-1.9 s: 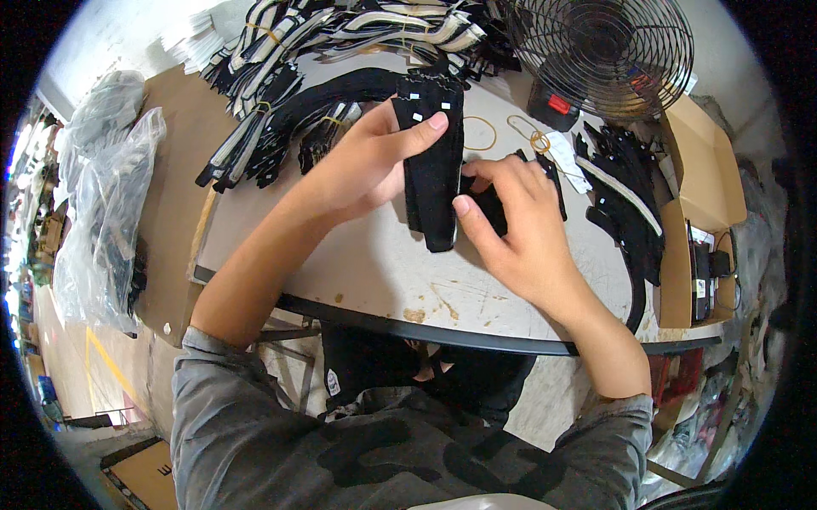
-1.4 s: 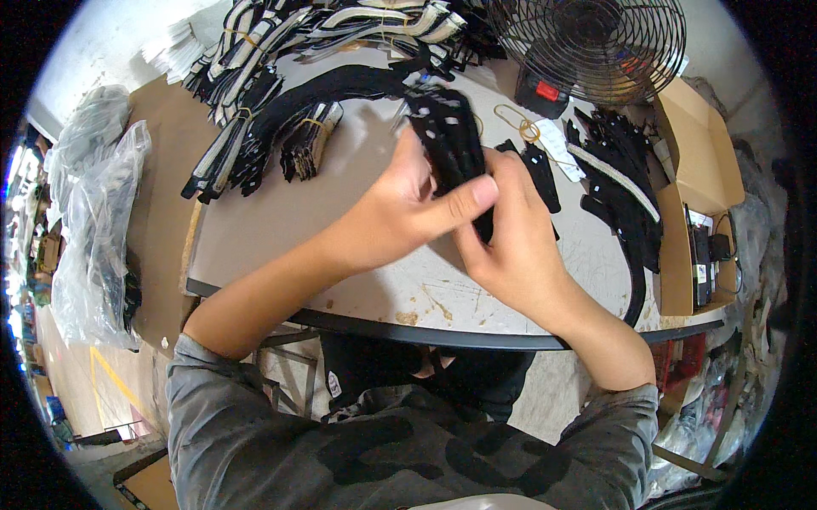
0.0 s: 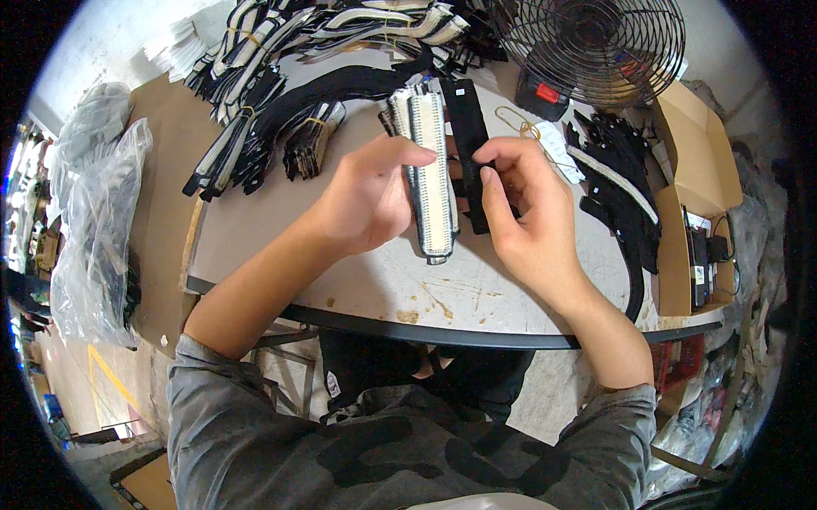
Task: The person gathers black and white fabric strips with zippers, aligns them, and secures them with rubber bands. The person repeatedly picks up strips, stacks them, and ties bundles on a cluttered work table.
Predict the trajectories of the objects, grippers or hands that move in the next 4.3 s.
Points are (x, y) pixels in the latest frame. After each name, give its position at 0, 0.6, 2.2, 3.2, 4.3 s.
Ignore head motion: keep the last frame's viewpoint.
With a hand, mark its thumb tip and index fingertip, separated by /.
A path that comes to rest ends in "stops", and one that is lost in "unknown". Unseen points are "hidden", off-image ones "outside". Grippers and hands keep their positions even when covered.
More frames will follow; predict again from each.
stack of long black and cream fabric strips: (434, 172) (441, 176) (433, 166) (455, 178) (460, 175)
left hand: (426, 151)/(455, 128) (442, 141)/(454, 121) (449, 148)/(454, 136) (446, 163)/(451, 138) (476, 191)/(453, 111)
right hand: (479, 178)/(482, 154) (458, 203)/(467, 183) (465, 178)/(483, 180) (470, 181)/(484, 165) (476, 163)/(478, 163)

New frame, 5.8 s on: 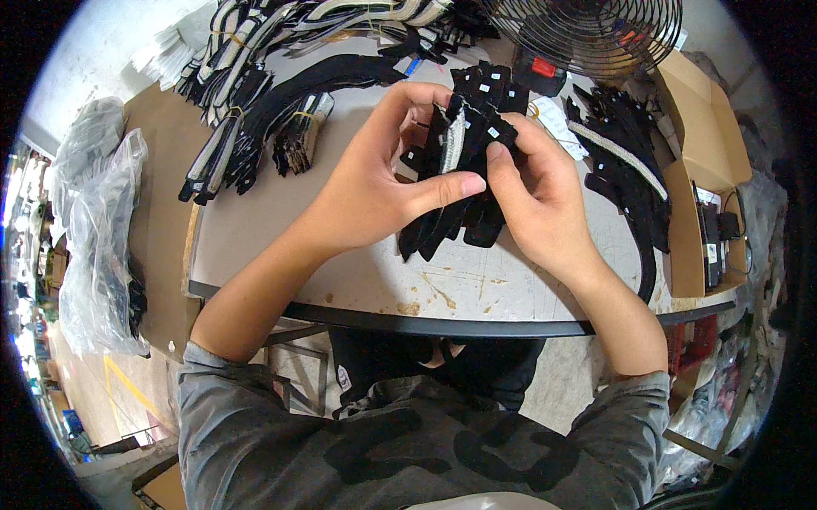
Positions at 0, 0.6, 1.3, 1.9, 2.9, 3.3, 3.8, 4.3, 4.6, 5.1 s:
stack of long black and cream fabric strips: (465, 163) (464, 164) (485, 152) (500, 155) (557, 124) (497, 130) (489, 128) (563, 117) (533, 130) (495, 158)
single black fabric strip: hidden hidden hidden (415, 161) (479, 190) (478, 201) (475, 200) (539, 169) hidden hidden
left hand: (480, 189)/(456, 103) (461, 166)/(452, 105) (438, 126)/(438, 116) (402, 99)/(401, 104) (436, 140)/(440, 126) (418, 172)/(435, 129) (429, 174)/(440, 129) (429, 180)/(444, 129) (449, 191)/(455, 104) (435, 193)/(455, 100)
right hand: (483, 149)/(474, 135) (472, 147)/(473, 136) (493, 128)/(494, 115) (514, 121)/(506, 108) (531, 127)/(523, 108) (474, 174)/(487, 142) (480, 166)/(484, 141) (543, 120)/(541, 101) (500, 135)/(505, 122) (479, 158)/(487, 148)

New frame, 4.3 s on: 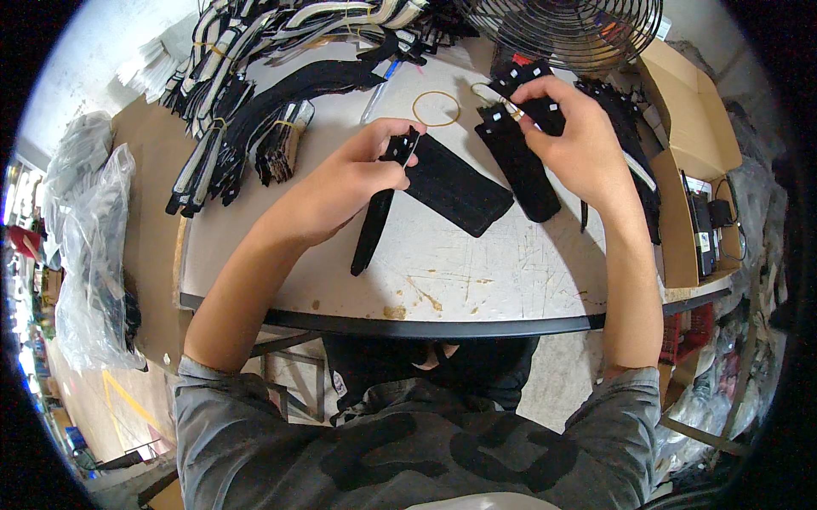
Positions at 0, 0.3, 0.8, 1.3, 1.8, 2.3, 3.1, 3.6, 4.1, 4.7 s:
stack of long black and cream fabric strips: (543, 112) (511, 127) (473, 158) (448, 157) (433, 183) (410, 180) (384, 188) (375, 195) (376, 184) (380, 184)
left hand: (409, 184)/(423, 131) (428, 193)/(432, 106) (414, 196)/(431, 101) (438, 164)/(412, 96) (447, 169)/(428, 101) (417, 121)/(383, 67) (383, 90)/(385, 83) (351, 78)/(363, 79) (358, 81)/(379, 91) (361, 90)/(380, 87)
right hand: (523, 117)/(520, 97) (477, 134)/(483, 121) (456, 158)/(464, 149) (454, 181)/(471, 96) (434, 199)/(465, 131) (417, 225)/(418, 134) (413, 285)/(405, 176) (414, 278)/(398, 184) (404, 282)/(398, 190) (401, 230)/(397, 209)

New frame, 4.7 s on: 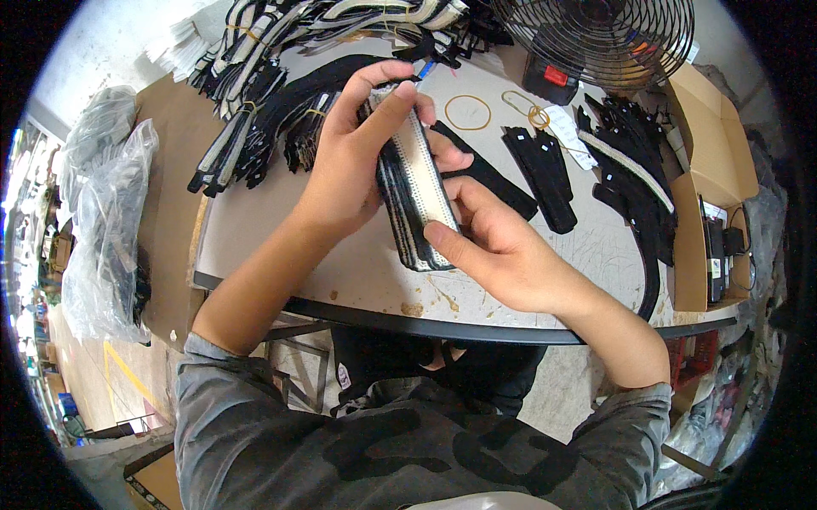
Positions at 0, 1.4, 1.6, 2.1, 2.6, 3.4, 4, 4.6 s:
stack of long black and cream fabric strips: (411, 181) (435, 205) (432, 209) (463, 167) (457, 175) (445, 175) (454, 169) (456, 176)
left hand: (401, 86)/(419, 85) (397, 200)/(418, 176) (396, 201)/(421, 174) (426, 160)/(451, 124) (421, 173)/(456, 125) (419, 193)/(453, 127) (437, 192)/(457, 137) (432, 190)/(449, 146)
right hand: (428, 228)/(425, 207) (469, 233)/(472, 194) (465, 240)/(468, 204) (490, 194)/(500, 171) (478, 210)/(484, 158) (455, 210)/(465, 135) (455, 199)/(468, 134) (487, 147)/(472, 129)

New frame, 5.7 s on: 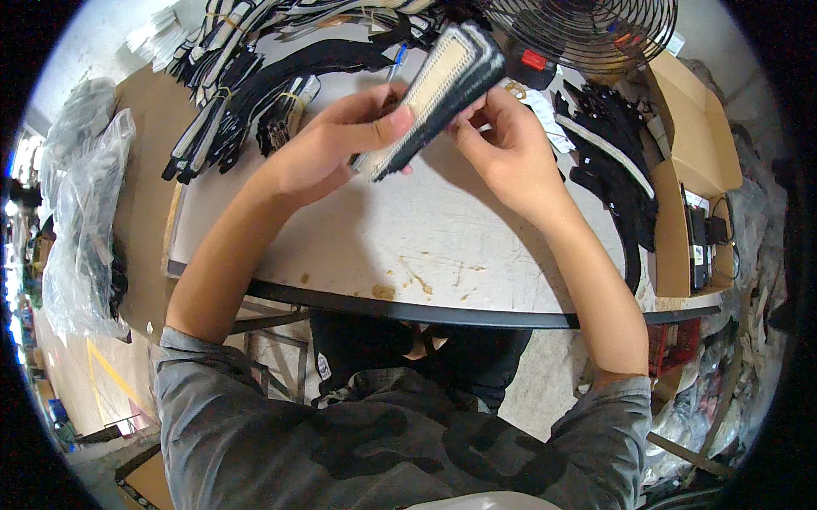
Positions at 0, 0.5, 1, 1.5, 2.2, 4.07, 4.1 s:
stack of long black and cream fabric strips: (431, 99) (455, 144) (404, 76) (429, 158) (356, 117) (386, 137) (389, 135)
yellow rubber band: hidden hidden (402, 138) (406, 138) (361, 103) (384, 124) (389, 123)
banded bundle of short fabric strips: (283, 114) (283, 114) (283, 114) (283, 114) (283, 114) (361, 99) (361, 99)
left hand: (403, 114)/(429, 110) (432, 157)/(444, 134) (392, 81)/(393, 93) (401, 163)/(416, 131) (306, 38)/(291, 57) (398, 133)/(384, 90) (402, 130)/(390, 93)
right hand: (451, 124)/(451, 118) (499, 95)/(484, 102) (436, 211)/(403, 139) (617, 98)/(471, 12) (447, 168)/(421, 134) (432, 179)/(429, 145) (432, 176)/(435, 137)

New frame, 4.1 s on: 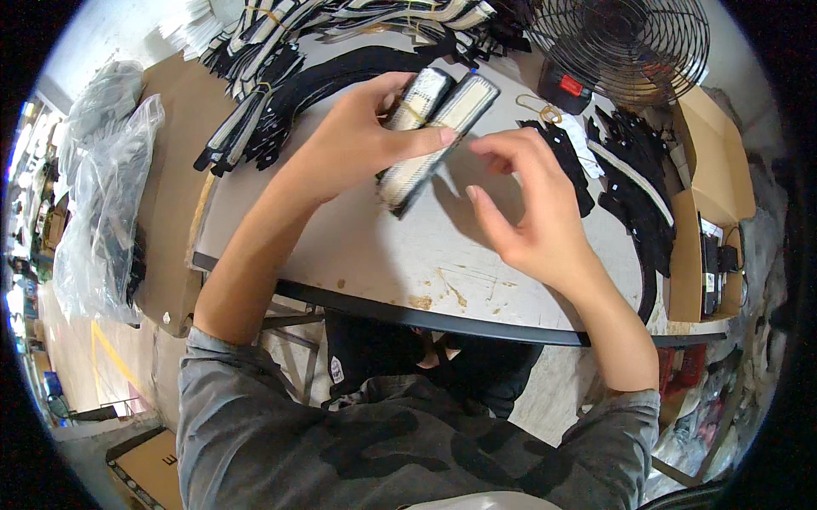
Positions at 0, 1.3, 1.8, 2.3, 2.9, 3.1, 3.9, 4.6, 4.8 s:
stack of long black and cream fabric strips: (439, 143) (401, 207) stops
yellow rubber band: (440, 131) (407, 191) stops
banded bundle of short fabric strips: (416, 105) (376, 173) stops
long curved black and white fabric strip: hidden (348, 58) (342, 58) (339, 63) (299, 4) (242, 23) (319, 37) (347, 57) (349, 57)
left hand: (452, 139)/(439, 101) (330, 71)/(327, 54) (330, 66)/(325, 52) (332, 72)/(330, 56) (292, 18)/(286, 10) (260, 2)/outside (316, 36)/(326, 17) (328, 77)/(316, 57) (335, 91)/(322, 68)
right hand: (477, 187)/(484, 150) (561, 120)/(558, 109) (559, 119)/(557, 116) (574, 113)/(578, 108) (571, 112)/(576, 111) (577, 108)/(577, 103) (368, 30)/(376, 36) (390, 45)/(402, 42) (389, 33)/(399, 32)

